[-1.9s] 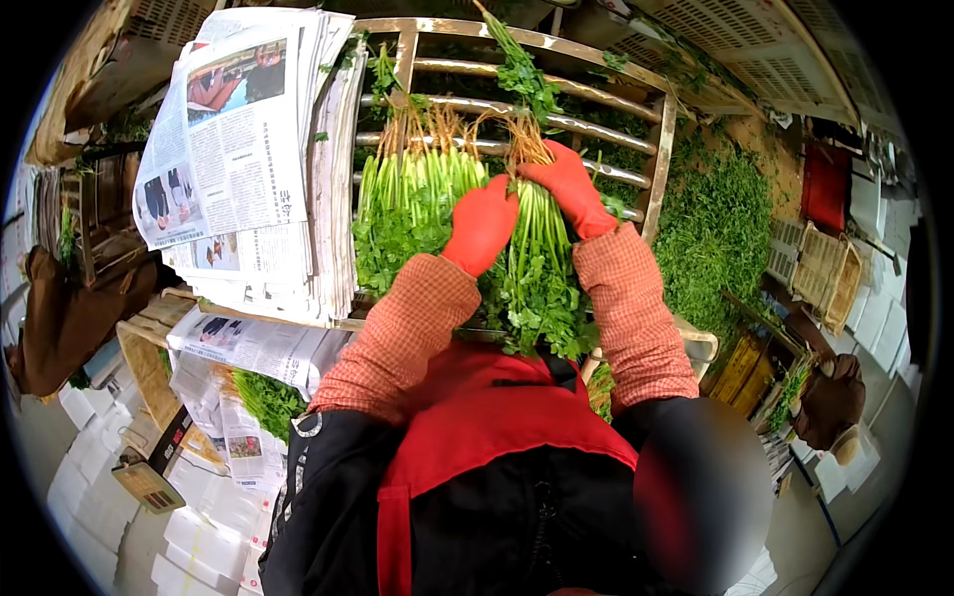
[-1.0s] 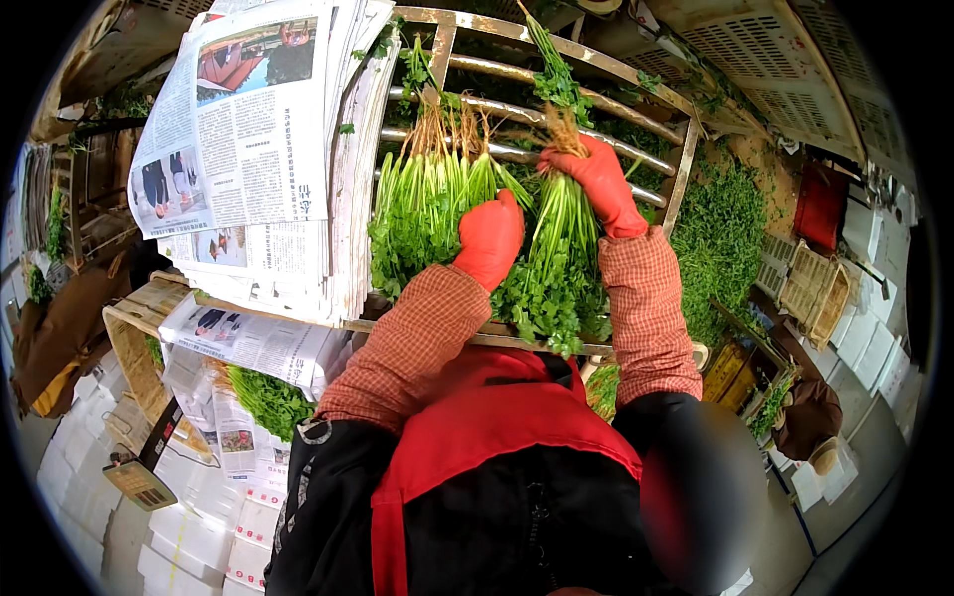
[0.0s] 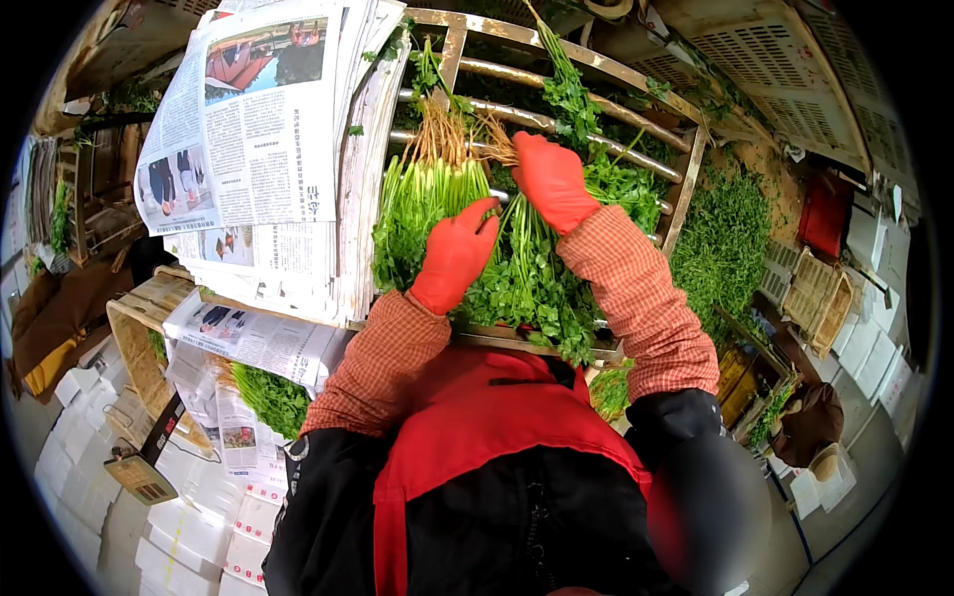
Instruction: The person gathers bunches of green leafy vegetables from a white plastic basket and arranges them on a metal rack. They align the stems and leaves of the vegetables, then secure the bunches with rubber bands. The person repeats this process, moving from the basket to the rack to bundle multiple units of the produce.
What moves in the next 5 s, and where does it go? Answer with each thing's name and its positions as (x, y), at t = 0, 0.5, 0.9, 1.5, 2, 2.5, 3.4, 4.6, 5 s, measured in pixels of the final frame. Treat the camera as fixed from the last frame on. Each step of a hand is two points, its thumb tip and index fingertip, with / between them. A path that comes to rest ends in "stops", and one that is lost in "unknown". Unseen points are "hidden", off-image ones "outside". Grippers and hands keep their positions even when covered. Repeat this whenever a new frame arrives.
large bunch of leafy greens with roots: (537, 253) (519, 233) (534, 243) (577, 259) (545, 247) (526, 241) (500, 236) (489, 241) (492, 238)
left hand: (492, 219)/(492, 207) (479, 210)/(485, 207) (506, 217)/(502, 205) (489, 212)/(501, 188) (488, 202)/(485, 175) (470, 212)/(450, 177) (477, 219)/(470, 199) (466, 200)/(459, 187) (459, 192)/(458, 189)
right hand: (518, 166)/(524, 152) (468, 149)/(480, 152) (478, 164)/(493, 165) (571, 198)/(572, 195) (516, 172)/(514, 163) (499, 163)/(506, 129) (454, 160)/(460, 149) (471, 179)/(472, 167) (479, 179)/(473, 168)

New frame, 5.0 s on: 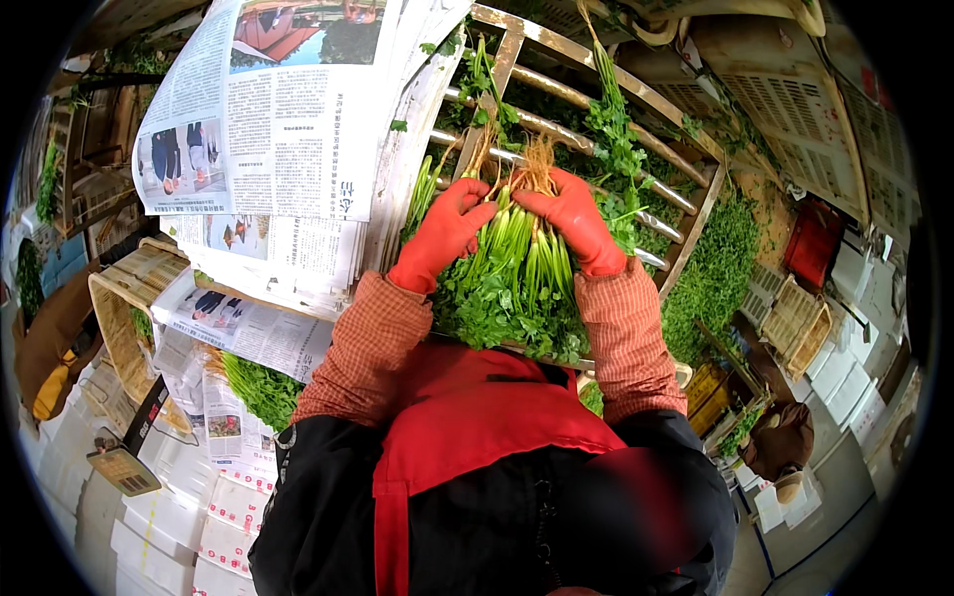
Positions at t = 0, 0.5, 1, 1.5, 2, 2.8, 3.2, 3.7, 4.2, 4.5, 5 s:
large bunch of leafy greens with roots: (522, 253) (521, 264) (550, 274) (555, 271) (563, 274) (574, 269) (578, 271) (578, 259) (568, 255) stops
left hand: (494, 203)/(490, 198) (517, 211)/(518, 203) (499, 187)/(487, 188) (536, 228)/(530, 211) (500, 205)/(475, 210) (538, 211)/(515, 190) (542, 214)/(523, 177) (526, 199)/(531, 182) (546, 208)/(543, 194) (537, 210)/(532, 197) (559, 217)/(537, 188)
right hand: (520, 194)/(511, 181) (528, 204)/(523, 186) (573, 217)/(564, 211) (550, 215)/(543, 186) (588, 211)/(587, 195) (583, 206)/(578, 194) (592, 209)/(588, 202) (596, 188)/(593, 164) (576, 192)/(567, 180) (572, 190)/(565, 178) (577, 190)/(574, 181)

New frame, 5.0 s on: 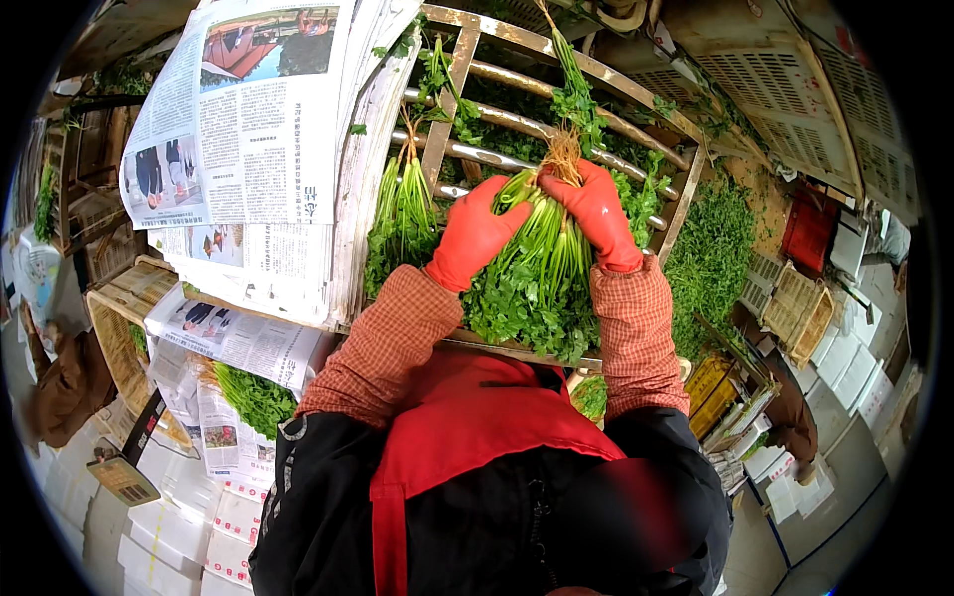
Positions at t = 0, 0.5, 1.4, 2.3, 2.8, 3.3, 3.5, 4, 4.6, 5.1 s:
large bunch of leafy greens with roots: (544, 250) (588, 289) (648, 332) (486, 244) (477, 245) (479, 253) (470, 260) (492, 307) (509, 311) (546, 293)
small clump of leafy stalks: (499, 223) (483, 222) (549, 178) (632, 182) stops
leafy stalk with pale stem: hidden hidden hidden hidden hidden (404, 199) (408, 184) (447, 164) (508, 193) (508, 193)
left hand: (529, 209)/(507, 182) (481, 174)/(482, 169) (532, 138)/(511, 115) (441, 215)/(427, 198) (421, 195)/(399, 181) (440, 208)/(434, 207) (419, 201)/(411, 192) (437, 117)/(428, 119) (549, 241)/(552, 237) (545, 246)/(556, 238)
right hand: (545, 179)/(543, 171) (653, 244)/(643, 236) (732, 309)/(725, 297) (459, 170)/(454, 159) (451, 172)/(448, 170) (448, 179)/(447, 167) (451, 194)/(459, 184) (480, 292)/(477, 264) (519, 306)/(520, 279) (563, 259)/(577, 227)

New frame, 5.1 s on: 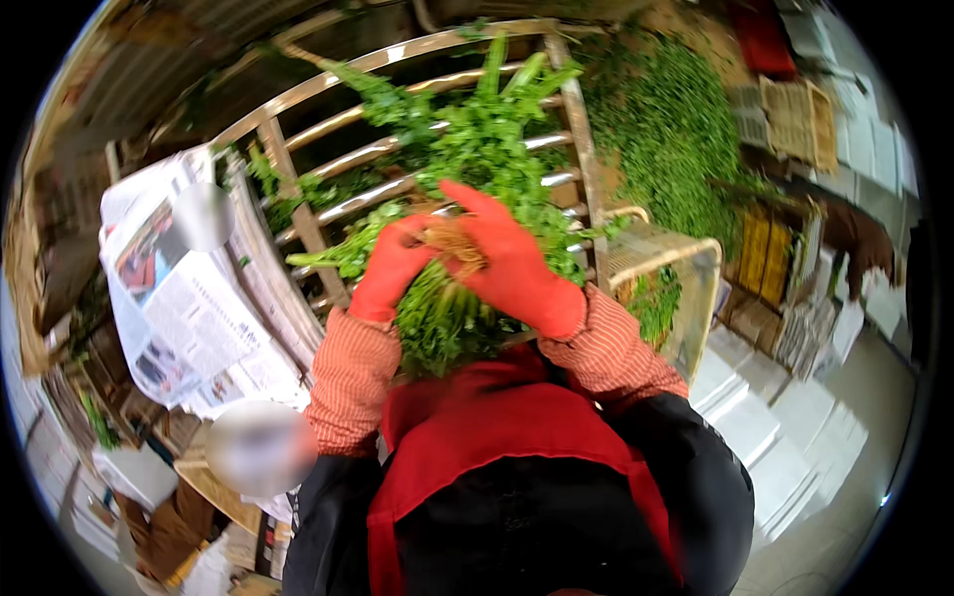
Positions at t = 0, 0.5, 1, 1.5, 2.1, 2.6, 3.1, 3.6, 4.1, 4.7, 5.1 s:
large bunch of leafy greens with roots: (447, 298) (446, 310) (572, 269) (645, 194) (651, 284) (690, 294) (724, 266) (774, 225) (763, 219) (734, 176) (752, 219)
small clump of leafy stalks: (492, 127) (492, 127) (492, 127) (492, 127) (560, 118) (659, 140) hidden hidden hidden hidden hidden
leafy stalk with pale stem: (340, 256) (340, 256) (354, 297) (297, 65) hidden hidden hidden hidden hidden hidden hidden
left hand: (443, 246)/(450, 231) (381, 257)/(385, 247) (301, 270)/(300, 259) (418, 189)/(374, 152) (525, 110)/(509, 93) (418, 90)/(373, 75) (534, 259)/(533, 231) (593, 225)/(604, 207) (267, 159)/(227, 181) (434, 66)/(407, 46) (516, 302)/(502, 291)
right hand: (449, 255)/(438, 220) (479, 283)/(474, 268) (706, 207)/(693, 204) (743, 216)/(736, 207) (688, 318)/(695, 310) (754, 311)/(749, 300) (806, 302)/(801, 293) (844, 298)/(847, 283) (846, 279)/(844, 261) (819, 204)/(817, 186) (821, 243)/(814, 231)

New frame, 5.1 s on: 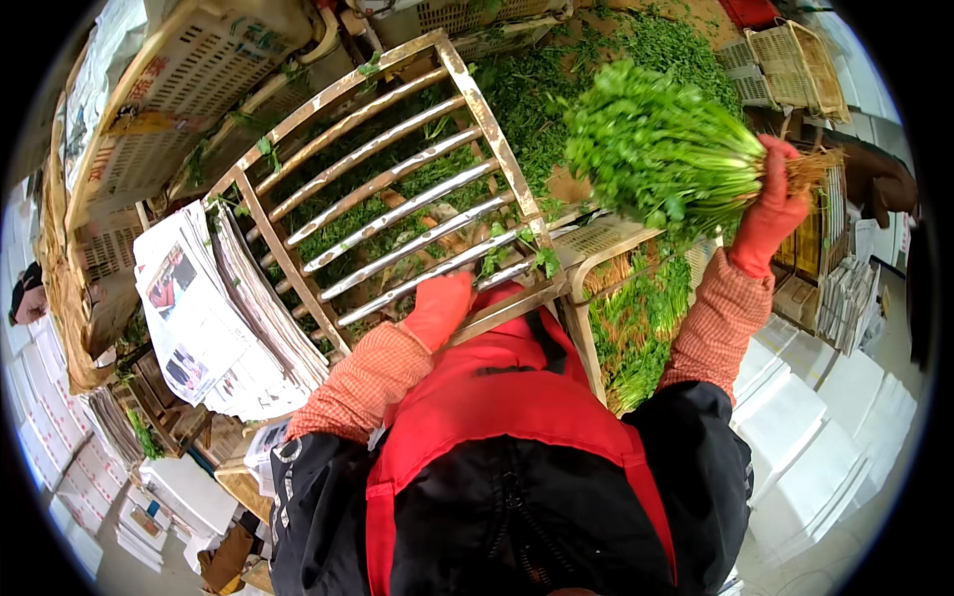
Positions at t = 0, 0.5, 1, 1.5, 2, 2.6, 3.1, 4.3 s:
large bunch of leafy greens with roots: (678, 149) (669, 192) (610, 192) (517, 229) (519, 234) (575, 148) (503, 198) (335, 222)
left hand: (476, 297)/(462, 287) (501, 251)/(515, 231) (444, 54)/(424, 27) (456, 160)/(449, 141) (509, 24)/(495, 10) (507, 112)/(493, 53) (497, 256)/(510, 159) (209, 247)/(230, 201)
right hand: (778, 150)/(768, 139) (747, 195)/(739, 188) (619, 247)/(618, 232) (520, 313)/(507, 302) (523, 318)/(510, 305) (588, 175)/(593, 163) (463, 299)/(452, 262) (497, 234)/(497, 254)

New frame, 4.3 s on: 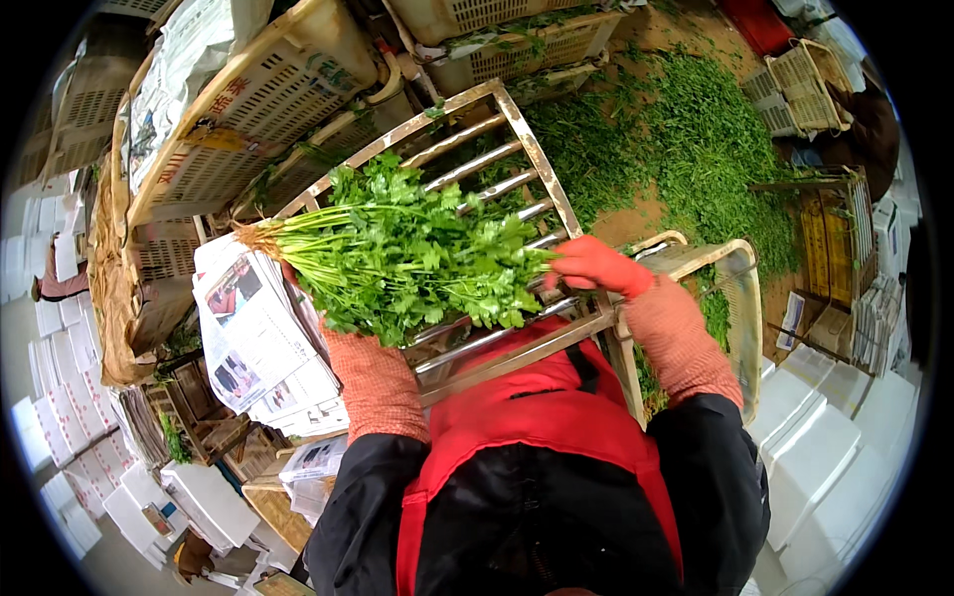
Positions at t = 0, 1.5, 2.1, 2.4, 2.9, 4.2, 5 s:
large bunch of leafy greens with roots: (402, 250) (386, 267) (377, 270) (385, 270) (392, 270) (449, 276) (446, 273)
left hand: (280, 260)/(304, 220) (277, 282)/(290, 243) (285, 287)/(297, 249) (282, 284)/(294, 248) (296, 276)/(309, 240) (467, 257)/(454, 239) (480, 265)/(483, 243)
right hand: (553, 266)/(553, 285) (473, 249)/(460, 242) (574, 217)/(561, 176) (480, 271)/(453, 250) (619, 184)/(606, 145) (464, 206)/(468, 199) (439, 210)/(433, 194)

